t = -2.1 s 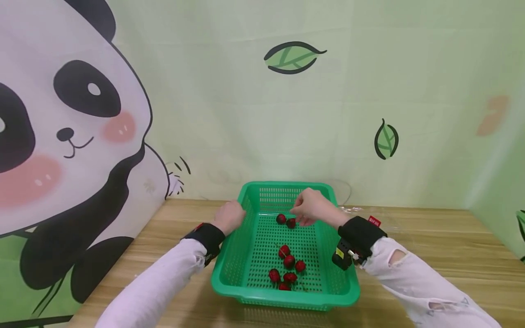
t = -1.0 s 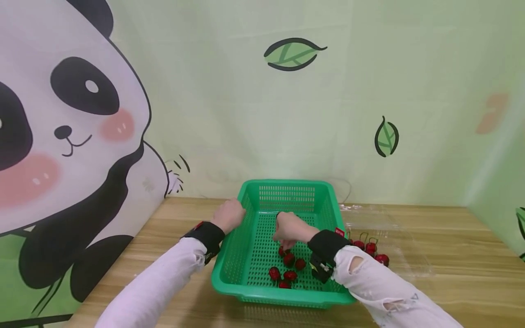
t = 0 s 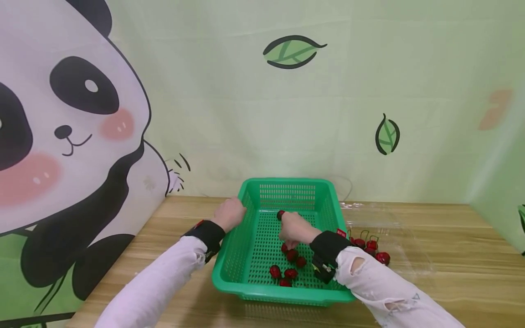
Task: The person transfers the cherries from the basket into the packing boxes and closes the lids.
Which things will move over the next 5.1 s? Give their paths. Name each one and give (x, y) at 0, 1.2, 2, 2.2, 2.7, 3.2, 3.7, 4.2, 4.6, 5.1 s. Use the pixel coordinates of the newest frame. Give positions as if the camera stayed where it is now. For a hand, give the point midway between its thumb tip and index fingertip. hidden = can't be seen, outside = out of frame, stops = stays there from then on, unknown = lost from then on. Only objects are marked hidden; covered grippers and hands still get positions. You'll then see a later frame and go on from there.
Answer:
pair of red cherries: (289, 252) (293, 239) (295, 230) (296, 228) (299, 223) (306, 216) (314, 212) (328, 209) (338, 204) (352, 205)
right hand: (278, 235) (290, 222) (291, 215) (293, 213) (296, 207) (303, 201) (311, 198) (325, 194) (335, 191) (349, 192)

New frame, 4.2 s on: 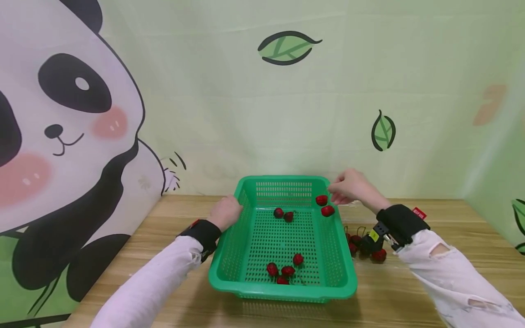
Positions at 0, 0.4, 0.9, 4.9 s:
pair of red cherries: (325, 206) (335, 201) (348, 202) hidden
right hand: (321, 192) (331, 188) (345, 189) unknown

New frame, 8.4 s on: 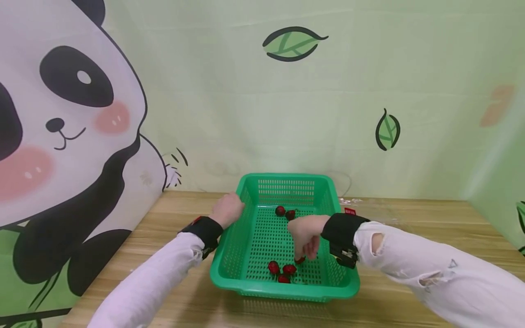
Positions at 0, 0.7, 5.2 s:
pair of red cherries: (294, 265) (293, 265) (288, 244)
right hand: (292, 251) (296, 262) (290, 234)

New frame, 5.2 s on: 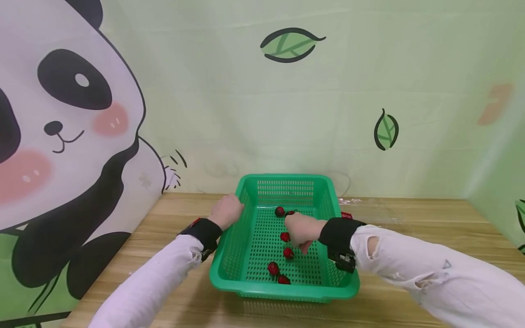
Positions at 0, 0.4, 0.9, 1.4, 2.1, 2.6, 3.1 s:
pair of red cherries: (287, 245) (291, 238) (297, 231) (304, 223) (315, 209) (328, 201) (347, 195)
right hand: (290, 235) (294, 224) (302, 220) (308, 217) (317, 207) (329, 200) (347, 194)

